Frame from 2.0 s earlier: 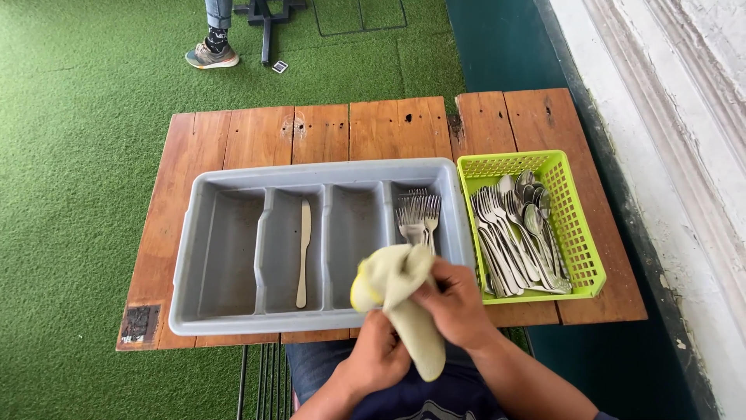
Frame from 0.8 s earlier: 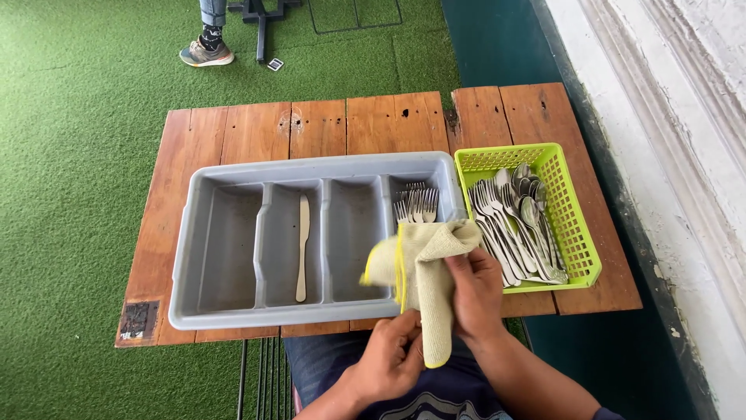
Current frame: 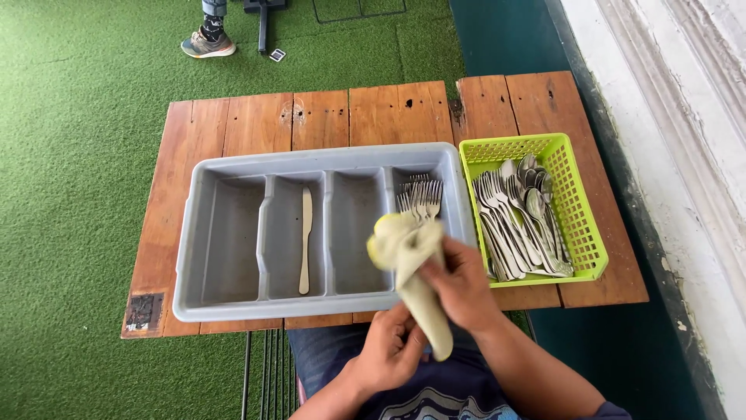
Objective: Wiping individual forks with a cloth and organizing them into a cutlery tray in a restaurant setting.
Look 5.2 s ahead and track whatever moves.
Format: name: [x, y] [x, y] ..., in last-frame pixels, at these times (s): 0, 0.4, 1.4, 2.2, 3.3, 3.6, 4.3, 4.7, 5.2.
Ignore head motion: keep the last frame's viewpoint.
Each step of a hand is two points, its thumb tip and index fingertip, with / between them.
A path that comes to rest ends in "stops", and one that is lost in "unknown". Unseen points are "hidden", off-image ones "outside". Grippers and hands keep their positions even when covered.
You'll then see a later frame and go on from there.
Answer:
pale yellow cloth: [411, 266] [406, 297] [438, 280] [433, 281] [441, 250] [401, 289] [498, 221] [480, 208] [448, 239]
steel fork: hidden [403, 283] [450, 310] [450, 311] [449, 292] [432, 273] [404, 269] [422, 259] [423, 251]
left hand: [423, 324]/[423, 331] [424, 325]/[411, 344] [449, 358]/[449, 355] [449, 364]/[440, 368] [439, 348]/[438, 350] [426, 336]/[428, 334] [407, 328]/[409, 335] [422, 327]/[423, 334] [421, 313]/[412, 327]
right hand: [419, 260]/[408, 243] [411, 284]/[409, 274] [461, 254]/[456, 242] [458, 252]/[453, 246] [469, 234]/[455, 252] [426, 257]/[416, 256] [577, 190]/[540, 168] [490, 217]/[498, 196] [499, 219]/[456, 202]

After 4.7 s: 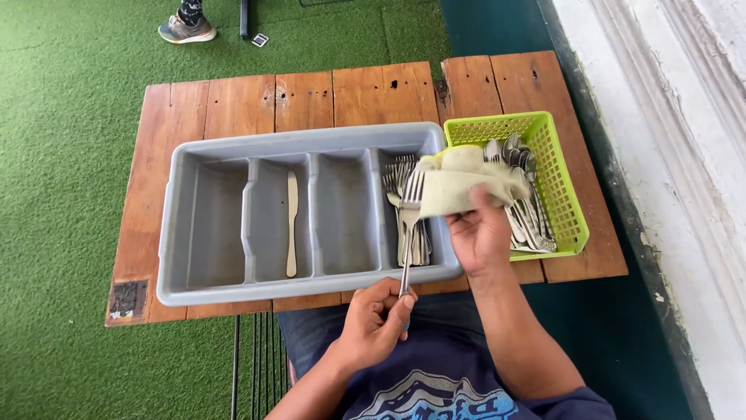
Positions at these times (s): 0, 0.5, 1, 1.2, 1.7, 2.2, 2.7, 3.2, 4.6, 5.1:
pale yellow cloth: [466, 183] [435, 214] [419, 242] [423, 239] [396, 221] [424, 226] [434, 205] [425, 218] [439, 204] [456, 206]
steel fork: [409, 233] [410, 226] [387, 227] [332, 200] [414, 226] [419, 238] [420, 247] [417, 254] [421, 251] [425, 252]
left hand: [410, 299]/[411, 307] [409, 287]/[400, 301] [392, 264]/[390, 270] [345, 239]/[357, 249] [400, 273]/[400, 282] [419, 295]/[410, 308] [414, 299]/[415, 312] [414, 304]/[414, 318] [416, 302]/[417, 317] [418, 302]/[419, 315]
right hand: [476, 191]/[484, 171] [485, 191]/[443, 177] [428, 246]/[423, 249] [478, 204]/[457, 194] [473, 227]/[441, 206] [431, 225]/[435, 212] [436, 217]/[445, 200] [435, 214]/[444, 195] [421, 218]/[434, 190] [423, 229]/[437, 196]

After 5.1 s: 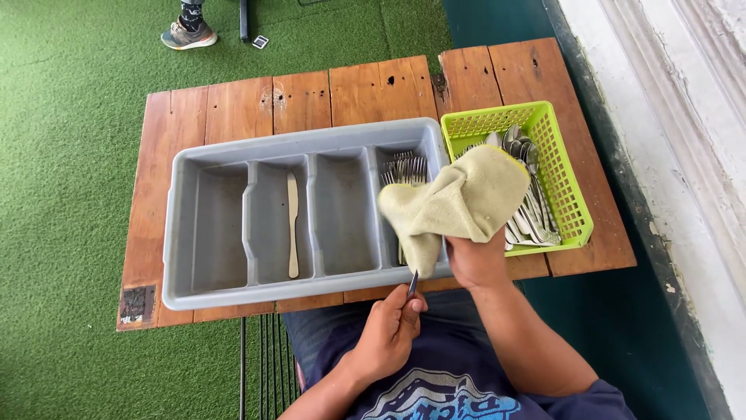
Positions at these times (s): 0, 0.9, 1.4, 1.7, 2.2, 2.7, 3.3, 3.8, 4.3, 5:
pale yellow cloth: [455, 203] [450, 205] [434, 219] [494, 183] [413, 248] [420, 241] [428, 271] [413, 316] [416, 317] [417, 303]
steel fork: [424, 250] [423, 250] [423, 255] [432, 266] [416, 232] [424, 232] [413, 236] [392, 270] [367, 249] [350, 233]
left hand: [419, 301]/[420, 314] [417, 299]/[418, 313] [420, 304]/[418, 318] [417, 311]/[417, 326] [414, 294]/[426, 290] [418, 292]/[414, 307] [381, 249]/[387, 247] [388, 275]/[406, 239] [344, 244]/[366, 218] [314, 217]/[337, 190]
right hand: [421, 227]/[435, 193] [411, 238]/[425, 198] [416, 243]/[430, 210] [443, 223]/[450, 195] [421, 253]/[423, 231] [434, 230]/[433, 218] [422, 262]/[416, 257] [419, 299]/[405, 272] [421, 299]/[409, 284] [417, 283]/[411, 283]

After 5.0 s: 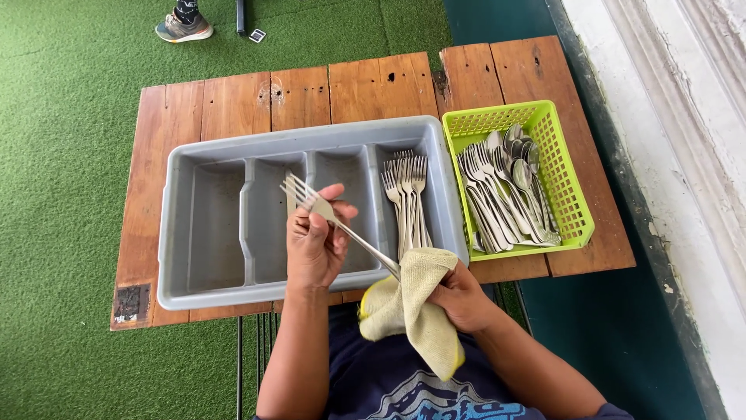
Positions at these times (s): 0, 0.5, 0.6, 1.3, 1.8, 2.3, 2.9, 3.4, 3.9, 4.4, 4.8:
pale yellow cloth: [417, 306] [444, 246] [454, 239] [476, 206] [540, 212] [567, 222] [599, 213] [577, 212] [574, 206] stops
steel fork: [350, 233] [335, 209] [379, 229] [444, 268] [412, 199] [419, 202] stops
left hand: [314, 218]/[337, 190] [365, 242]/[378, 241] [394, 264]/[404, 261] [435, 314]/[433, 324] [420, 240]/[413, 242] [429, 240]/[408, 212] [492, 234]/[494, 227] [500, 222]/[499, 215] [492, 216]/[495, 208] [501, 223]/[510, 214] [505, 205]/[503, 196]
right hand: [418, 286]/[411, 285] [478, 245]/[477, 225] [462, 246]/[463, 224] [492, 179]/[534, 165] [580, 190]/[586, 186] [604, 204]/[605, 198] [616, 215]/[634, 209] [566, 218]/[597, 214] [564, 205]/[594, 196] [567, 203]/[590, 192] [570, 192]/[589, 180]

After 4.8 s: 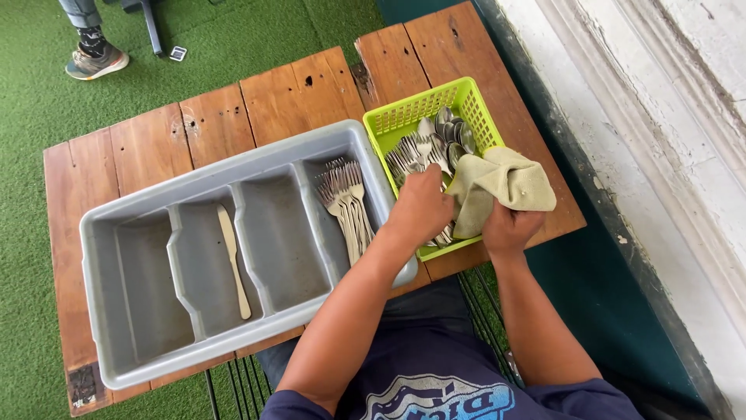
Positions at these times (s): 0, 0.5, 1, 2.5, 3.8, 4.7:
pale yellow cloth: [499, 187] [458, 204] [342, 264] [344, 262] [331, 286] [347, 283]
steel fork: [436, 177] [370, 212] [340, 259] [356, 282] [252, 252] [346, 253]
left hand: [440, 198]/[438, 188] [362, 269]/[366, 270] [343, 320]/[337, 318] [354, 345]/[364, 345] [262, 318]/[287, 319] [354, 327]/[357, 307]
right hand: [498, 175]/[513, 159] [488, 205]/[476, 172] [354, 259]/[357, 236] [348, 258]/[346, 232] [336, 293]/[321, 286] [348, 270]/[340, 253]

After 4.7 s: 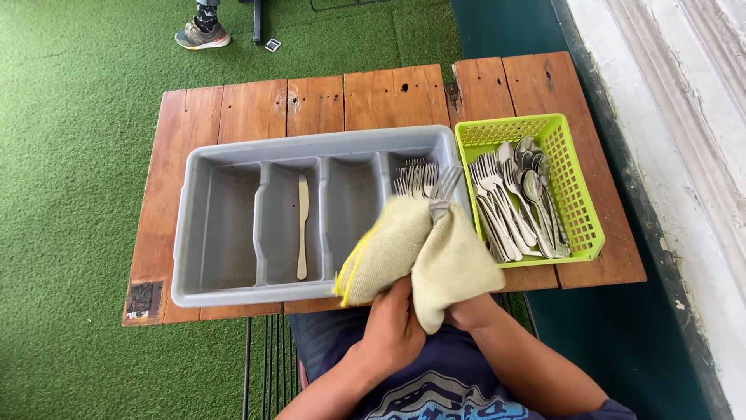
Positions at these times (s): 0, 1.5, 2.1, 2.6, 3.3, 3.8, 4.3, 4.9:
pale yellow cloth: [422, 259] [421, 247] [436, 233] [444, 235] [430, 244] [433, 241] [430, 241] [424, 249]
steel fork: [429, 231] [423, 253] [437, 254] [431, 258] [422, 258] [432, 255] [425, 252] [420, 259]
left hand: [423, 299]/[428, 282] [425, 308]/[430, 312] [424, 306]/[428, 304] [424, 306]/[421, 319] [422, 307]/[419, 319] [424, 307]/[425, 309] [422, 308]/[420, 314] [421, 311]/[415, 331]
right hand: [427, 247]/[421, 231] [427, 240]/[427, 224] [429, 244]/[439, 225] [422, 257]/[427, 238] [435, 251]/[441, 229] [427, 240]/[432, 225] [429, 236]/[436, 229] [426, 245]/[431, 232]

